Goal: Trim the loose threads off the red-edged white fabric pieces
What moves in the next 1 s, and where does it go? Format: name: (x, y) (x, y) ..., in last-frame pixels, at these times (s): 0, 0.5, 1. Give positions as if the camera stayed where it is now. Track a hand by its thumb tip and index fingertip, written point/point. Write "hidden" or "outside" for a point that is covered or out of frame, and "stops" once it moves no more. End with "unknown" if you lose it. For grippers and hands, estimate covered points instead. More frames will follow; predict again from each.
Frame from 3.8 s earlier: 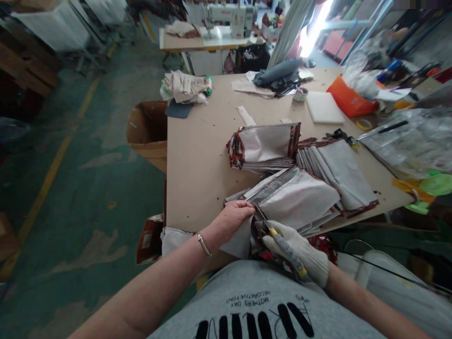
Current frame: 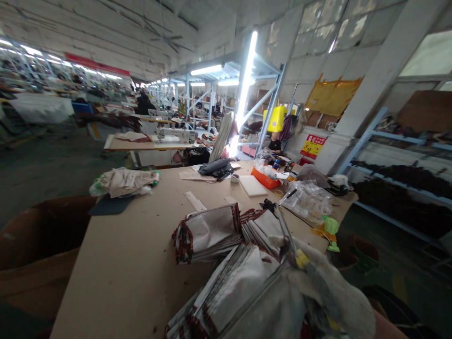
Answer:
yellow-handled scissors: (298, 254) (274, 309) outside
red-edged white fabric piece: (265, 309) (256, 300) (250, 293)

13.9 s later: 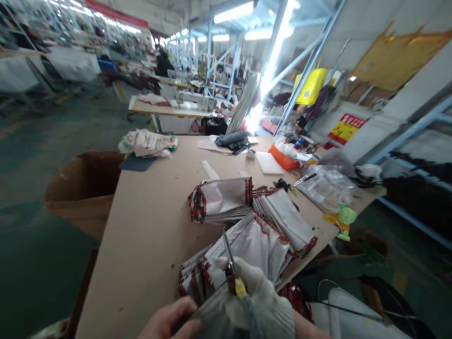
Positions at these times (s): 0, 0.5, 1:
yellow-handled scissors: hidden (294, 206) (254, 310)
red-edged white fabric piece: (215, 315) (265, 251) (259, 253)
left hand: (206, 320)/(194, 333) (212, 292)/(208, 302) (223, 280)/(219, 285)

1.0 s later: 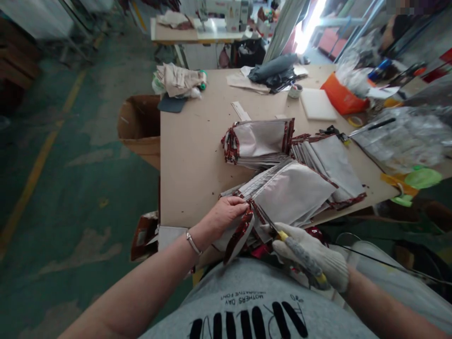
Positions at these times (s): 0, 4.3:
yellow-handled scissors: (281, 234) (263, 231)
left hand: (253, 208)/(250, 212) (239, 203)/(238, 205)
right hand: (272, 248)/(265, 240) (255, 241)/(249, 233)

